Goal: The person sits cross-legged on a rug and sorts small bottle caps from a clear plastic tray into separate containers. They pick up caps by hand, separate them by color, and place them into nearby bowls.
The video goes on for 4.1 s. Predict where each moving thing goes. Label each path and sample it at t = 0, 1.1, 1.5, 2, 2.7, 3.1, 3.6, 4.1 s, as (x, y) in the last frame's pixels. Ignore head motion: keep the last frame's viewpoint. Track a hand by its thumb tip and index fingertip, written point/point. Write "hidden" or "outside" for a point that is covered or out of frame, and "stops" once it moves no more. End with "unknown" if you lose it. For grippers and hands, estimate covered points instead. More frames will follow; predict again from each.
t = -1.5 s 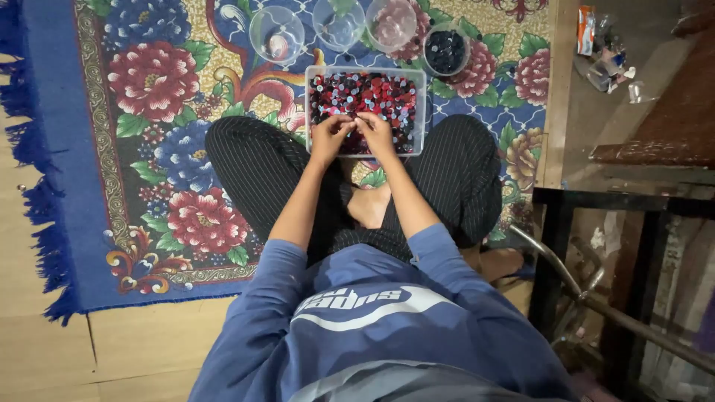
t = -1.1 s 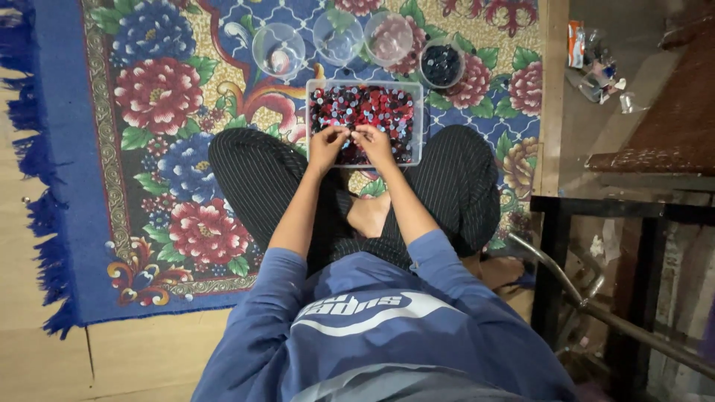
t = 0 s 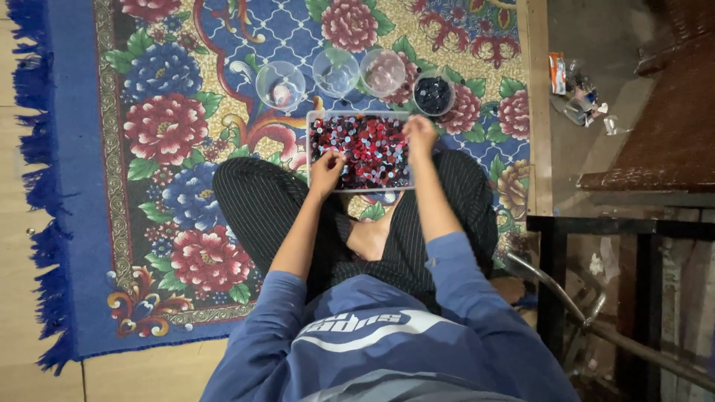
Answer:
right hand: (411, 116)/(414, 115) (350, 161)/(351, 153) (361, 154)/(360, 141) (362, 153)/(359, 137) (353, 135)/(346, 121) (347, 136)/(344, 132) (365, 149)/(366, 139) (366, 155)/(366, 145)

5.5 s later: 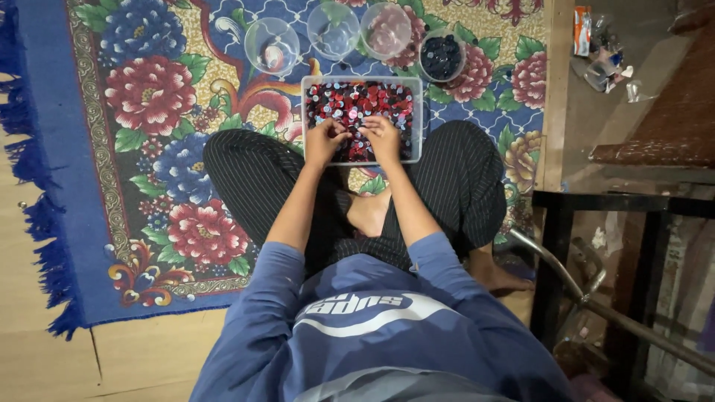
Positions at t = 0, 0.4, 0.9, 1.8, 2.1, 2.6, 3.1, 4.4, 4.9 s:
left hand: (352, 136)/(344, 129) (352, 141)/(342, 128) (351, 137)/(344, 123) (345, 125)/(343, 124) (343, 128)/(343, 124) (336, 131)/(343, 124) (339, 129)/(340, 124) (342, 126)/(341, 118) (354, 98)/(341, 93)
right hand: (358, 127)/(365, 116) (347, 137)/(348, 129) (354, 132)/(355, 126) (378, 116)/(382, 104) (361, 128)/(362, 117) (357, 93)/(354, 80) (333, 114)/(330, 105) (359, 129)/(358, 116) (363, 124)/(361, 119)

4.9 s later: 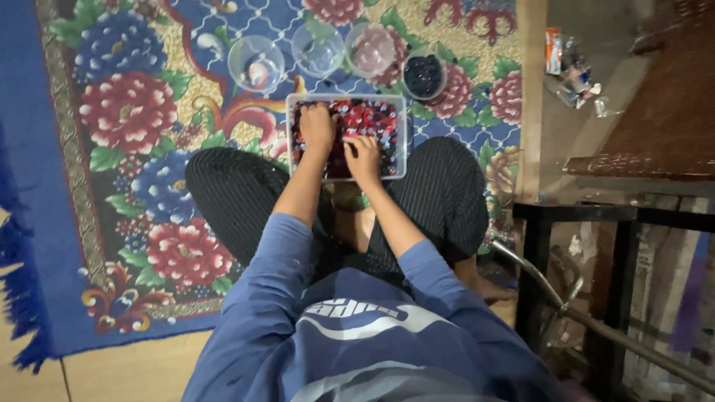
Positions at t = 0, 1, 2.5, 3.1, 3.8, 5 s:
left hand: (336, 117)/(324, 112) (330, 143)/(328, 137) (334, 147)/(334, 140) (331, 147)/(329, 142) (331, 151)/(325, 149) (335, 151)/(333, 144)
right hand: (346, 144)/(343, 138) (344, 142)/(345, 136) (335, 151)/(337, 142) (341, 147)/(338, 139) (350, 142)/(349, 133) (334, 154)/(330, 150)

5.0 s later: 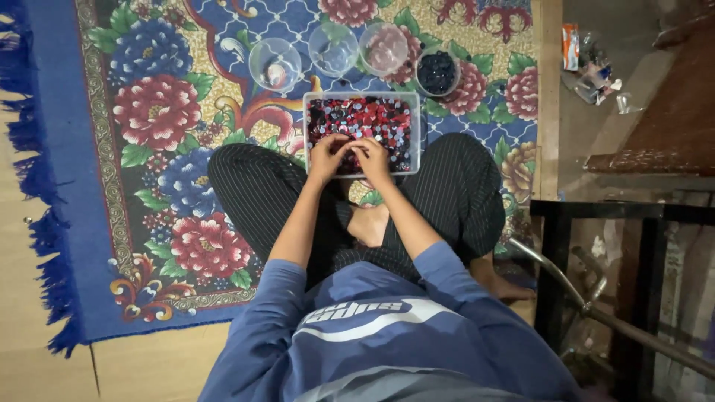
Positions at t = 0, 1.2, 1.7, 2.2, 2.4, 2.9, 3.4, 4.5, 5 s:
right hand: (352, 147)/(348, 142) (357, 158)/(357, 132) (358, 143)/(356, 137) (359, 141)/(359, 135) (363, 139)/(360, 134) (372, 138)/(368, 131) (369, 183)/(364, 185) (355, 152)/(355, 147) (362, 146)/(363, 143)

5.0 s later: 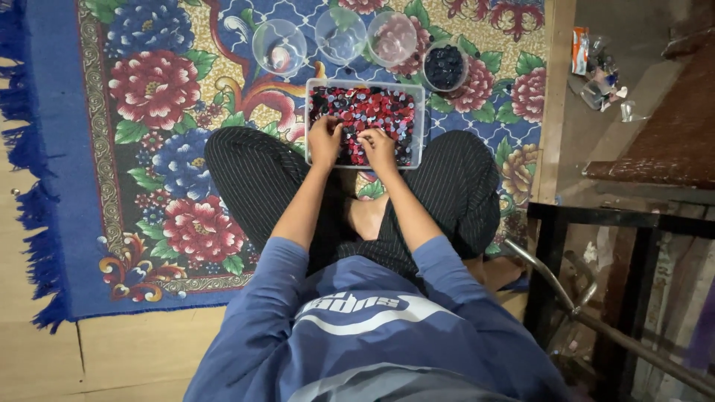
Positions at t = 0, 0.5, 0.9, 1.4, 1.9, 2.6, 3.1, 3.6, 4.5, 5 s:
left hand: (340, 125)/(337, 121) (341, 126)/(338, 119) (354, 139)/(352, 131) (354, 140)/(354, 133) (353, 143)/(353, 130) (349, 143)/(347, 132) (341, 134)/(341, 131) (349, 116)/(322, 89) (342, 130)/(339, 120) (341, 133)/(344, 121)
right hand: (358, 138)/(359, 135) (359, 137)/(359, 133) (357, 136)/(357, 127) (355, 140)/(356, 128) (415, 87)/(421, 83) (353, 148)/(354, 133) (355, 141)/(355, 138) (376, 123)/(397, 103) (371, 122)/(370, 111) (378, 128)/(378, 111)

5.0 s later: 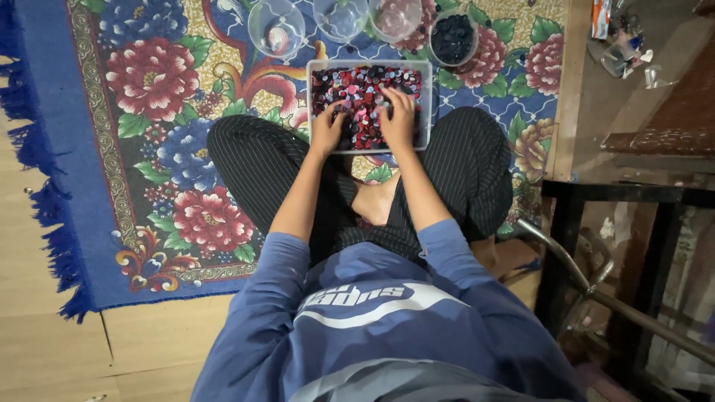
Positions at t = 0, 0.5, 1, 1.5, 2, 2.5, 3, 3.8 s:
bunch of small dark caps: hidden (351, 121) (361, 117) (364, 114) (364, 114) (361, 118) (360, 116) (449, 40)
left hand: (344, 115)/(346, 102) (349, 124)/(354, 106) (351, 117)/(348, 95) (350, 113)/(344, 111) (354, 118)/(356, 111) (349, 120)/(356, 104) (356, 122)/(360, 112) (346, 118)/(340, 95)
right hand: (382, 108)/(382, 89) (346, 123)/(345, 113) (354, 114)/(358, 112) (357, 111)/(360, 109) (359, 110)/(362, 108) (354, 116)/(355, 113) (356, 116)/(355, 110) (445, 40)/(455, 34)

